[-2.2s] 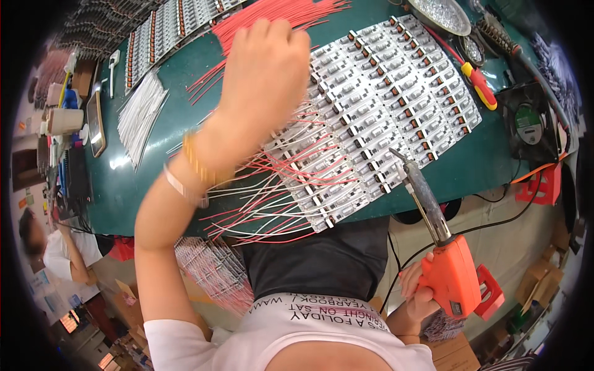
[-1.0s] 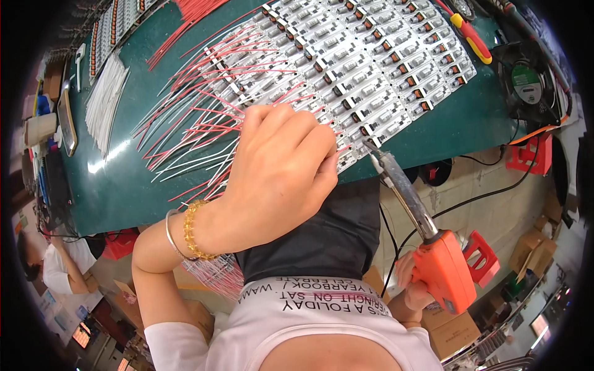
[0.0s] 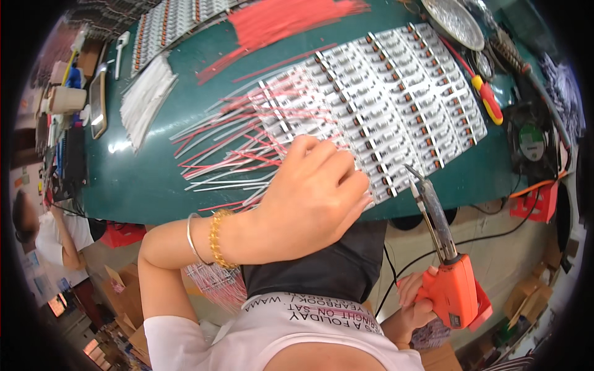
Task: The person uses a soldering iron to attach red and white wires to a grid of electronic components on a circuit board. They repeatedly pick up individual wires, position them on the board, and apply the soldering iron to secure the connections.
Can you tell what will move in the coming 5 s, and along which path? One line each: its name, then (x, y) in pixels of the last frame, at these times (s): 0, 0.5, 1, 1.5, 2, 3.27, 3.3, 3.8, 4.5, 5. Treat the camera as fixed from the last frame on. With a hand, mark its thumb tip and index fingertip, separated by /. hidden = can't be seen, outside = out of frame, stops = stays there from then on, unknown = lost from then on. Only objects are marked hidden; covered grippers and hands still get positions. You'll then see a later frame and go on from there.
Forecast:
orange soldering gun: (452, 271) (451, 257) (453, 258) (439, 298) (426, 292) (455, 276) (455, 276) (458, 277) (452, 267) (458, 269)
small bunch of red wires: hidden (315, 16) outside (332, 221) (341, 217) (393, 184) (394, 184) (396, 184) (391, 173) (394, 175)
left hand: (349, 185)/(350, 180) (313, 14)/(300, 11) outside (340, 214)/(338, 217) (347, 212)/(345, 217) (401, 179)/(400, 184) (401, 179)/(400, 184) (398, 178)/(398, 184) (396, 171)/(392, 173) (396, 172)/(390, 177)
right hand: (421, 315)/(429, 262) (425, 295)/(430, 250) (427, 298)/(432, 252) (413, 329)/(405, 313) (395, 321)/(396, 311) (431, 310)/(433, 271) (431, 307)/(431, 274) (431, 311)/(437, 263) (428, 302)/(415, 285) (424, 304)/(422, 279)

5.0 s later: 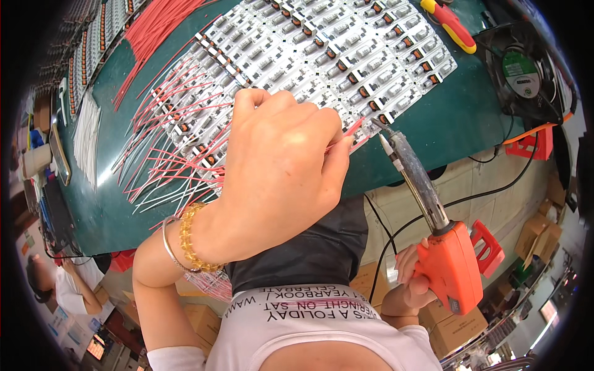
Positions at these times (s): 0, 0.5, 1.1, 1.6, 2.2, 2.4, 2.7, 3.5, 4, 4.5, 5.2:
orange soldering gun: (447, 241) (446, 239) (440, 235) (443, 244) (447, 237) (441, 232) (443, 239) (447, 238) (444, 237) (447, 228) (434, 221)
small bunch of red wires: (331, 147) (332, 147) (330, 137) (335, 134) (324, 120) (331, 121) (331, 121) (329, 128) (331, 124) (326, 114) (326, 112)
left hand: (335, 141)/(326, 151) (336, 140)/(325, 149) (336, 132)/(331, 140) (330, 135)/(327, 141) (324, 120)/(314, 128) (326, 121)/(318, 131) (324, 122)/(317, 133) (319, 129)/(314, 134) (323, 126)/(316, 133) (316, 119)/(311, 122) (313, 119)/(310, 123)
right hand: (408, 288)/(407, 255) (410, 286)/(403, 256) (413, 286)/(399, 255) (405, 288)/(399, 269) (408, 291)/(416, 235) (411, 276)/(400, 257) (399, 276)/(399, 261) (410, 284)/(403, 268) (398, 278)/(397, 260) (405, 285)/(420, 231) (397, 271)/(395, 253)

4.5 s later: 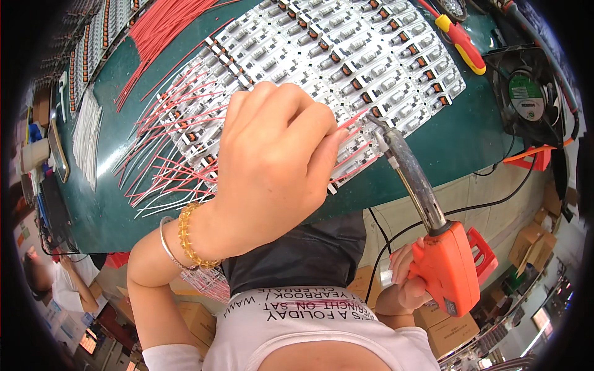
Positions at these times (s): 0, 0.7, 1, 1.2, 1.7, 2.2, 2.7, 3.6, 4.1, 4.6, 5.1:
orange soldering gun: (444, 241) (432, 233) (445, 237) (445, 237) (451, 237) (449, 232) (438, 227) (455, 223) (439, 249) (420, 251) (419, 262)
small bunch of red wires: (338, 130) (338, 127) (339, 127) (340, 127) (341, 126) (334, 111) (332, 101) (334, 93) (256, 133) (285, 142) (285, 143)
right hand: (402, 293)/(418, 242) (395, 280)/(393, 262) (399, 288)/(415, 240) (401, 291)/(420, 234) (418, 285)/(417, 229) (411, 289)/(416, 224) (401, 284)/(409, 235) (422, 279)/(428, 212) (396, 306)/(406, 235) (370, 277)/(372, 268) (380, 321)/(396, 253)

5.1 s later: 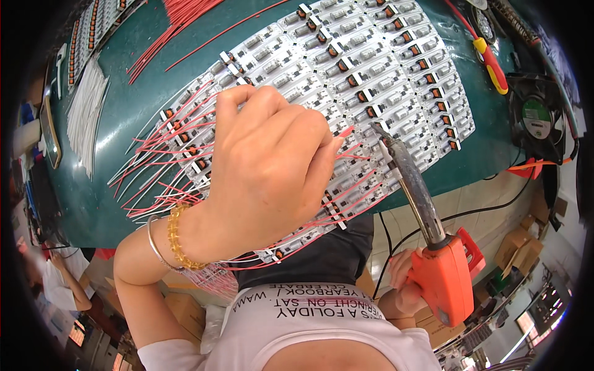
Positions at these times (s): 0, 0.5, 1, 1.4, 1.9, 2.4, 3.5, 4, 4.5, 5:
orange soldering gun: (440, 254) (437, 237) (440, 240) (444, 236) (442, 228) (432, 218) (442, 201) (451, 209) (443, 212) (427, 212)
small bunch of red wires: (340, 137) (330, 127) (331, 126) (318, 140) (320, 105) hidden hidden hidden hidden hidden
small bunch of red wires: hidden hidden hidden hidden hidden hidden hidden outside (264, 107) (273, 113)
left hand: (322, 139)/(318, 149) (318, 133)/(315, 144) (317, 132)/(313, 144) (324, 152)/(334, 129) (308, 109)/(304, 105) (313, 112)/(306, 113) (215, 3)/outside outside (292, 104)/(279, 103) (294, 107)/(279, 112)
right hand: (407, 311)/(418, 246) (395, 273)/(394, 259) (404, 290)/(412, 250) (402, 285)/(415, 232) (410, 289)/(419, 221) (388, 260)/(392, 240) (426, 240)/(422, 205) (423, 246)/(425, 206) (409, 275)/(413, 206) (389, 250)/(388, 250)

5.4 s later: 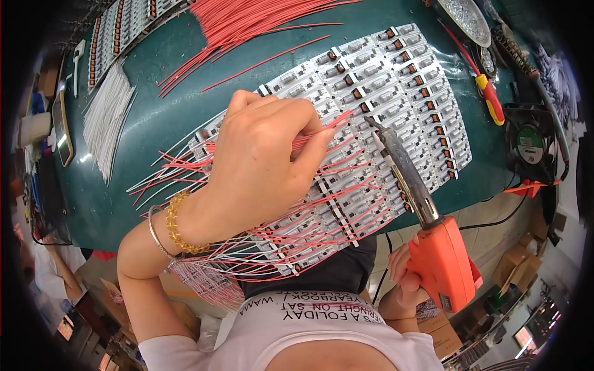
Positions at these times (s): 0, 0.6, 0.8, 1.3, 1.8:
orange soldering gun: (436, 237) (543, 138) (488, 217) (437, 223) (443, 227)
small bunch of red wires: (301, 142) (280, 110) (291, 124) (299, 128) (301, 127)
left hand: (321, 138)/(306, 141) (313, 112)/(301, 113) (316, 119)/(302, 126) stops
right hand: (399, 265)/(396, 270) (525, 167)/(509, 149) (468, 275)/(460, 208) (403, 264)/(411, 234) (413, 278)/(418, 226)

